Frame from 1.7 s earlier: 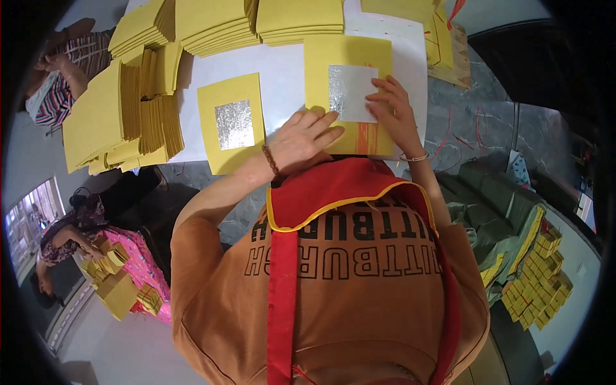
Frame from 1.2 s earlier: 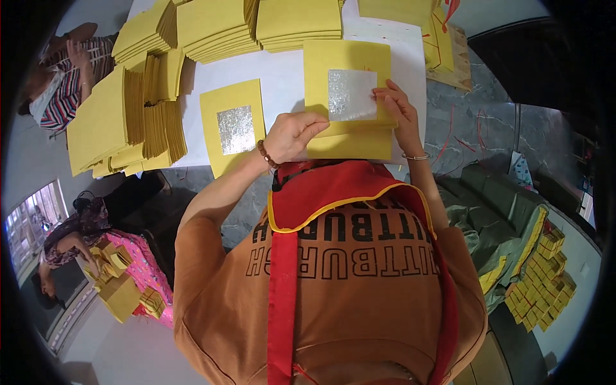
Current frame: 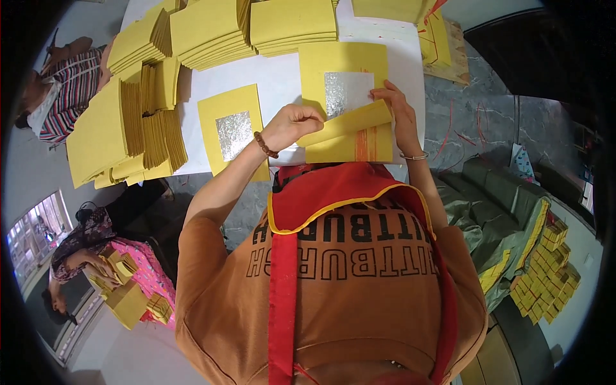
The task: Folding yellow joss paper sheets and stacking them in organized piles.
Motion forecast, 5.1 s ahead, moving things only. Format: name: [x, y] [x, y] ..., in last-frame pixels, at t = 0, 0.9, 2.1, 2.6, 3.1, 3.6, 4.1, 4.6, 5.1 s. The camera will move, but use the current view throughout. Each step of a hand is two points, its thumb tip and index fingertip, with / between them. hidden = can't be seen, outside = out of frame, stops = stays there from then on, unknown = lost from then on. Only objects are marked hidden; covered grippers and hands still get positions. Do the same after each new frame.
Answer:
yellow joss paper sheet with silver foil: [345, 91] [348, 96] [341, 89] [344, 91] [345, 89] outside [297, 20] [295, 15] [292, 18]
yellow joss paper sheet with silver foil: [348, 147] [348, 147] [348, 147] [348, 147] [348, 147] [348, 147] [348, 147] [348, 147] [347, 101]
left hand: [320, 126]/[320, 130] [301, 112]/[328, 97] [313, 92]/[308, 89] [357, 133]/[358, 93] [348, 124]/[354, 91] [281, 22]/outside [292, 48]/[303, 17] [292, 48]/[301, 9] [323, 152]/[341, 132]
right hand: [388, 98]/[376, 94] [380, 118]/[377, 105] [372, 105]/[372, 89] [371, 108]/[374, 92] [358, 133]/[368, 98] [402, 107]/[400, 93] [394, 108]/[391, 97] [388, 109]/[389, 93] [372, 118]/[370, 103]

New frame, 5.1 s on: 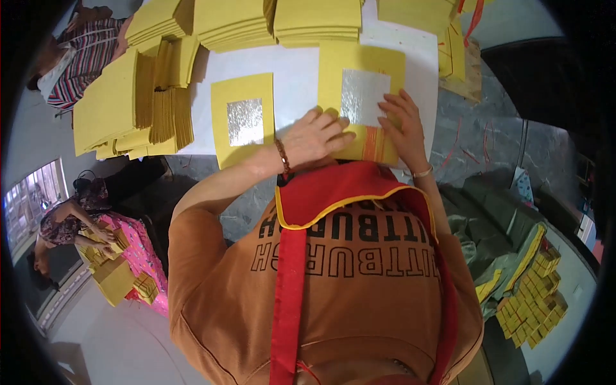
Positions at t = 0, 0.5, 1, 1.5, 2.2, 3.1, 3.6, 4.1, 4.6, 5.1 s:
yellow joss paper sheet with silver foil: [361, 101] [360, 96] [359, 94] [359, 94] [361, 98] [359, 98] [358, 97] [357, 98] [358, 96] [362, 85]
left hand: [331, 149]/[351, 131] [335, 136]/[336, 131] [332, 123]/[332, 124] [329, 122]/[331, 125] [314, 138]/[338, 97] [325, 108]/[321, 109] [324, 106]/[313, 89] [368, 130]/[379, 98] [360, 131]/[372, 98] [349, 100]/[368, 78]
right hand: [383, 122]/[383, 106] [393, 113]/[383, 111] [403, 105]/[386, 113] [406, 105]/[388, 110] [387, 122]/[386, 116] [392, 112]/[395, 97] [389, 112]/[395, 95] [384, 117]/[392, 98] [360, 150]/[367, 120] [422, 120]/[423, 106]

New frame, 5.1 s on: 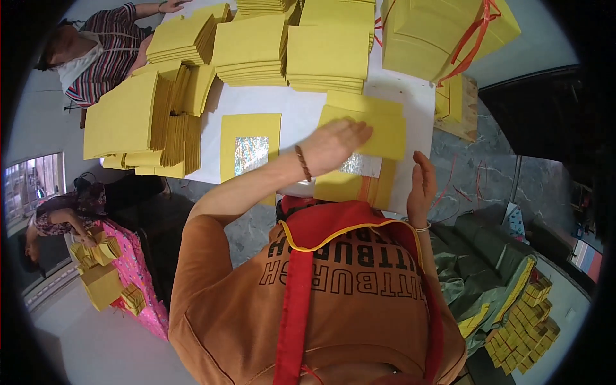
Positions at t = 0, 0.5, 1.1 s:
yellow joss paper sheet with silver foil: [362, 132] [328, 54] [328, 62]
left hand: [349, 147]/[368, 128] [320, 67]/[335, 50] [336, 84]/[339, 64]
right hand: [415, 167]/[416, 153] [405, 170]/[402, 162] [402, 162]/[400, 153]

